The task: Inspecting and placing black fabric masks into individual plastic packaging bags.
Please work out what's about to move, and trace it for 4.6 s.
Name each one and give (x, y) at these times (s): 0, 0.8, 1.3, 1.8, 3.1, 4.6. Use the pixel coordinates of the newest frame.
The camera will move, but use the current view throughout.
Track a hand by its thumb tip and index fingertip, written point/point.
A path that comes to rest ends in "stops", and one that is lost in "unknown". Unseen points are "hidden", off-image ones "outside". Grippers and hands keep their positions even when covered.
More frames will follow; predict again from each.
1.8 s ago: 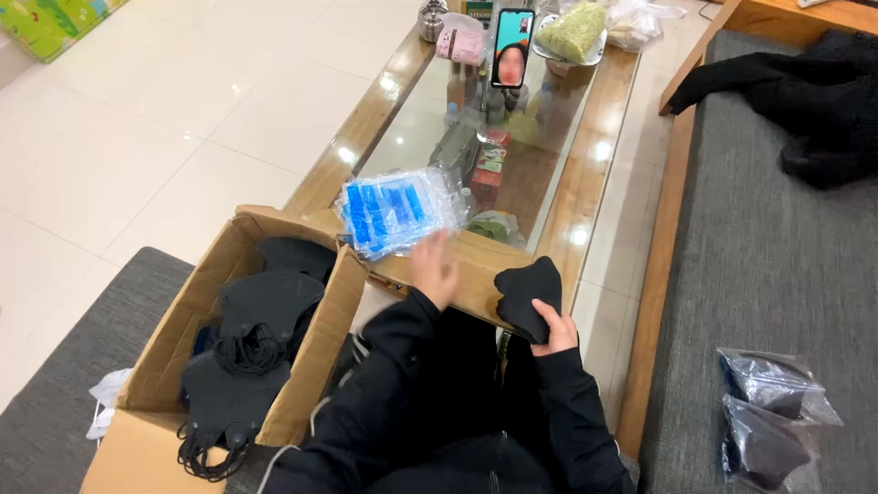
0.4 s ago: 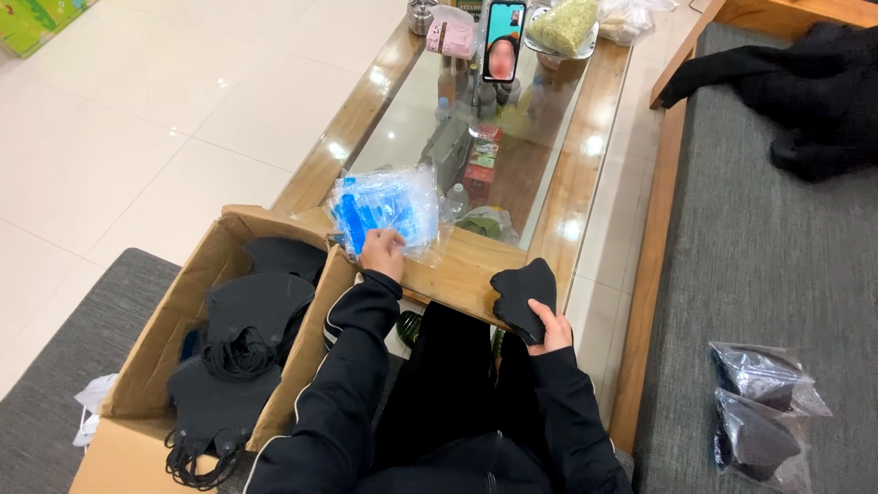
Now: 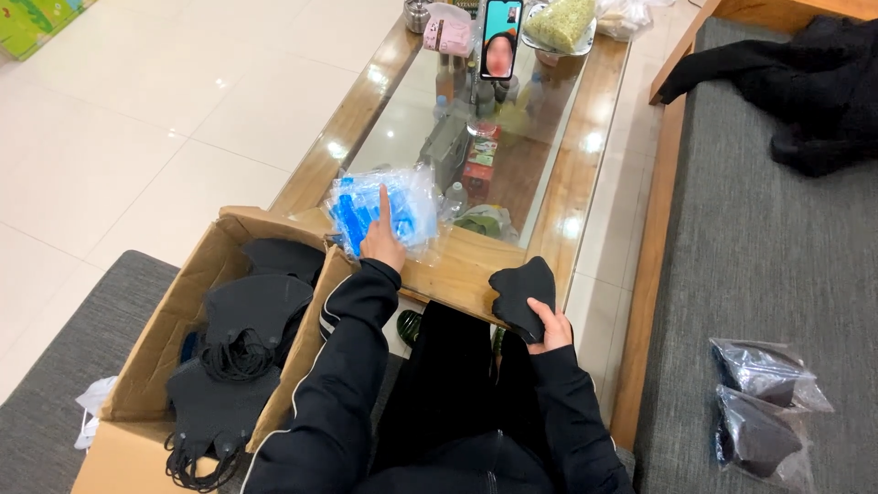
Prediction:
folded black mask bundle: (521, 295) (520, 295) (430, 284) (421, 277) (562, 292) (520, 305)
clear plastic bag with blue strip: (387, 211) (386, 210) (386, 213) (380, 198) (485, 278) (498, 283)
left hand: (391, 241)/(381, 186) (402, 247)/(398, 198) (394, 248)/(406, 204) (369, 225)/(367, 157) (511, 299)/(499, 289) (499, 304)/(494, 292)
right hand: (527, 295)/(536, 297) (525, 295)/(531, 295) (427, 287)/(425, 236) (417, 273)/(419, 228) (563, 292)/(586, 270) (538, 296)/(540, 288)

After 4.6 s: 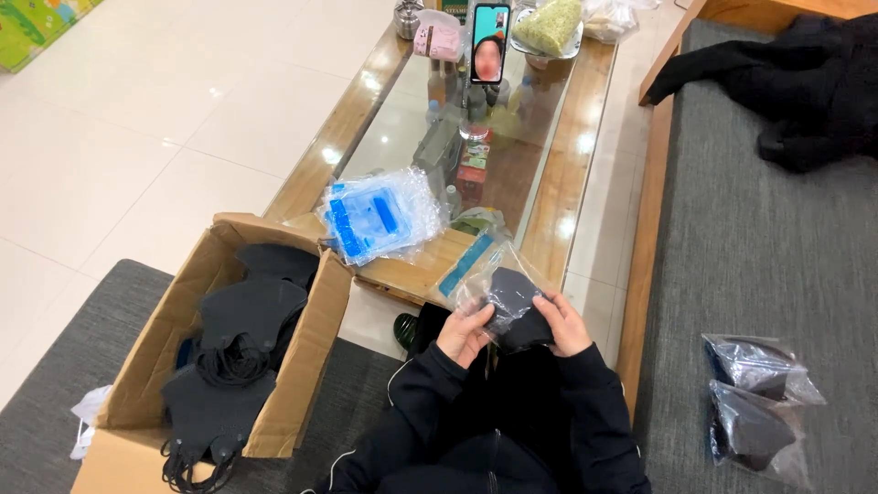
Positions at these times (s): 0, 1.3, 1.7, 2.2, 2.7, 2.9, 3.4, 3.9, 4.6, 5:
folded black mask bundle: (516, 306) (444, 299) (500, 280) (572, 279) (718, 361) (735, 382) (731, 383) (710, 376) stops
clear plastic bag with blue strip: (494, 284) (461, 296) (502, 284) (565, 277) (724, 362) (747, 384) (744, 384) (679, 372) stops
stack of black masks: (250, 324) (250, 324) (250, 324) (250, 324) (250, 324) (250, 324) (250, 324) (250, 324) (250, 324) (264, 313)
left hand: (496, 306)/(490, 293) (450, 282)/(460, 282) (475, 330)/(479, 308) (482, 332)/(486, 313) (473, 334)/(479, 314) (473, 340)/(479, 319) (460, 340)/(466, 323) (450, 348)/(454, 327) (225, 296)/(175, 278) (243, 302)/(201, 298)
right hand: (535, 297)/(536, 289) (514, 313)/(562, 277) (523, 305)/(560, 268) (535, 306)/(556, 292) (697, 376)/(726, 393) (722, 393)/(750, 412) (742, 391)/(769, 412) (591, 306)/(613, 288) (509, 330)/(513, 298) (511, 331)/(512, 298)

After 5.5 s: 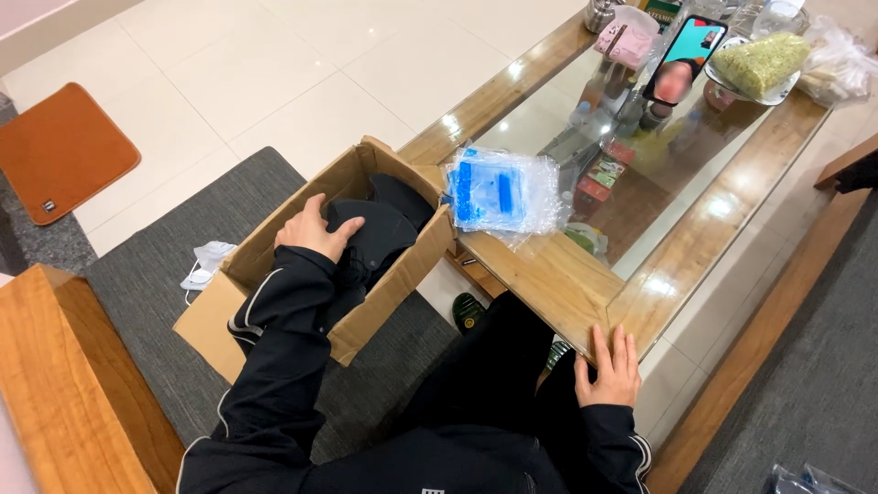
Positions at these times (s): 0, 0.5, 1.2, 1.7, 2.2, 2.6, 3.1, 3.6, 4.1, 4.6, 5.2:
stack of black masks: (366, 239) (337, 196) (588, 321) (592, 321) (604, 310) (557, 310) (547, 306) (532, 305) (537, 304) stops
black fabric mask: hidden hidden hidden hidden hidden hidden hidden (576, 294) (626, 311) stops
left hand: (360, 218)/(323, 196) (317, 196)/(293, 188) (586, 334)/(603, 301) (584, 327)/(607, 306) (583, 349)/(571, 330) (571, 326)/(571, 316) (559, 321)/(546, 305) (554, 326)/(542, 304) stops
right hand: (581, 359)/(596, 327) (580, 359)/(597, 328) (586, 331)/(611, 312) (600, 335)/(618, 321) (607, 325)/(631, 320) (571, 330)/(613, 313) (569, 333)/(576, 316) (575, 324)/(582, 321) (634, 329)/(642, 339) (611, 332)/(631, 315) (605, 329)/(629, 314)

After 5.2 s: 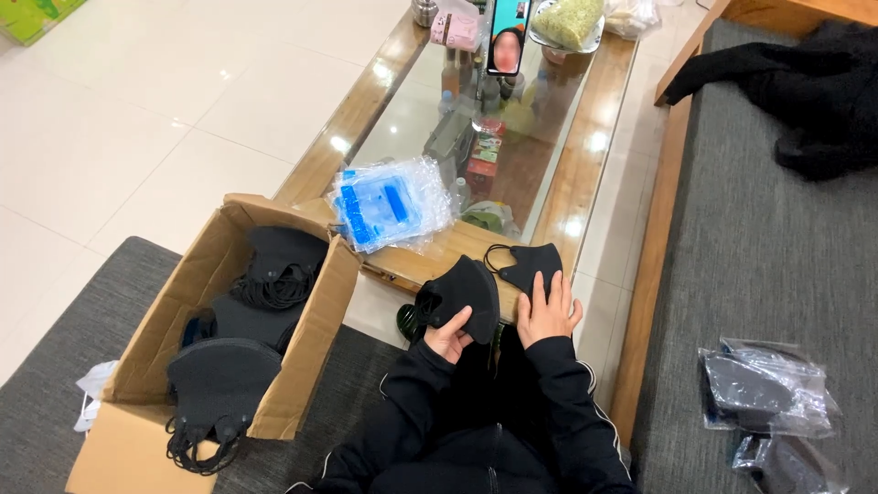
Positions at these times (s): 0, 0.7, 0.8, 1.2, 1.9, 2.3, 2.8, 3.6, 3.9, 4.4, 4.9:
black fabric mask: hidden hidden hidden (482, 285) (537, 271) stops
left hand: (472, 307)/(462, 294) (482, 313)/(480, 305) (484, 315)/(480, 305) (474, 309)/(467, 301) (463, 305)/(460, 294) (467, 305)/(462, 298) (470, 310)/(462, 296) (472, 309)/(465, 299) stops
right hand: (522, 295)/(538, 274) (487, 294)/(483, 278) (484, 297)/(483, 280) (478, 314)/(478, 305) (546, 290)/(547, 292) (545, 290)/(570, 279) (527, 300)/(531, 279) (512, 301)/(524, 275) (481, 315)/(493, 283) (484, 299)/(503, 267) (485, 308)/(484, 301)

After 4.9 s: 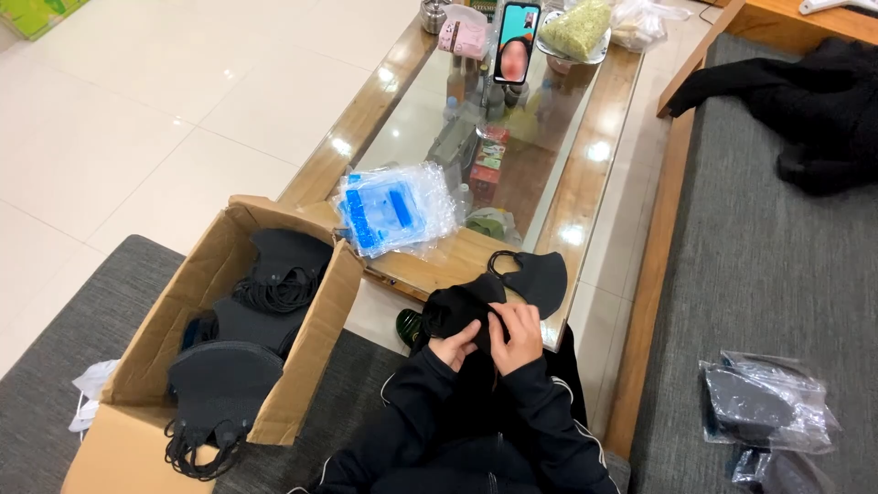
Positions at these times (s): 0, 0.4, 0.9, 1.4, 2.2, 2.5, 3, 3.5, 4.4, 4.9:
black fabric mask: (487, 288) (486, 290) (537, 278) (538, 277) (537, 277) (541, 279) (541, 279) (541, 279) (541, 279) hidden
black fabric mask: hidden hidden hidden hidden hidden hidden hidden hidden (484, 290) (536, 274)
right hand: (490, 313)/(488, 306) (510, 304)/(516, 296) (555, 291)/(558, 290) (550, 290)/(572, 280) (537, 300)/(549, 288) (494, 311)/(518, 282) (488, 319)/(509, 290) (488, 306)/(502, 273) (489, 317)/(490, 308) (545, 295)/(551, 294)

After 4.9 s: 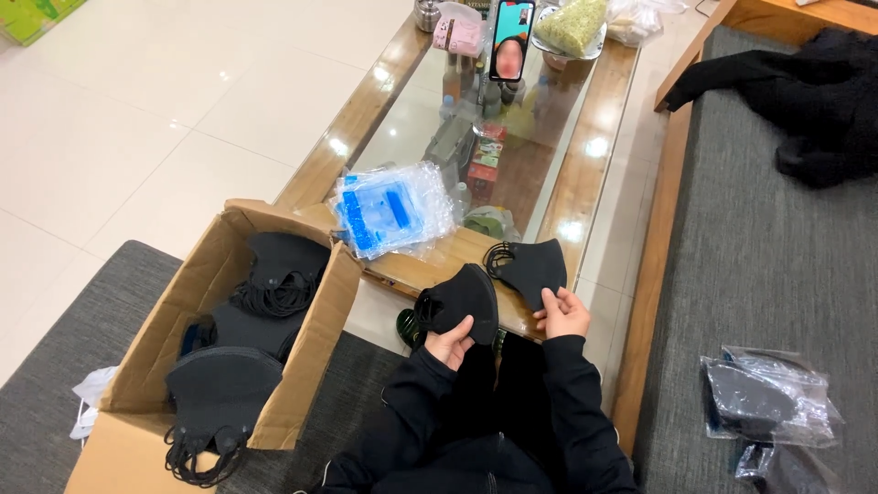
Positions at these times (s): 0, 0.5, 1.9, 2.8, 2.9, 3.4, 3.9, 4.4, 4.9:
stack of black masks: (458, 305) (461, 307) (467, 306) (469, 319) (470, 319) (455, 305) (461, 307) stops
black fabric mask: hidden hidden hidden hidden hidden (485, 289) (487, 288) (538, 272) (537, 274)
left hand: (472, 316)/(459, 301) (472, 316)/(462, 301) (483, 323)/(464, 302) (504, 331)/(486, 314) (503, 332)/(484, 315) (483, 322)/(468, 303) (480, 322)/(465, 304) (478, 318)/(459, 301) (478, 320)/(458, 300)
right hand: (545, 290)/(550, 290) (551, 292)/(573, 280) (485, 315)/(505, 283) (499, 300)/(498, 295) (496, 301)/(498, 294) (489, 317)/(490, 310) (506, 305)/(516, 296) (549, 288)/(555, 286) (550, 290)/(572, 279)

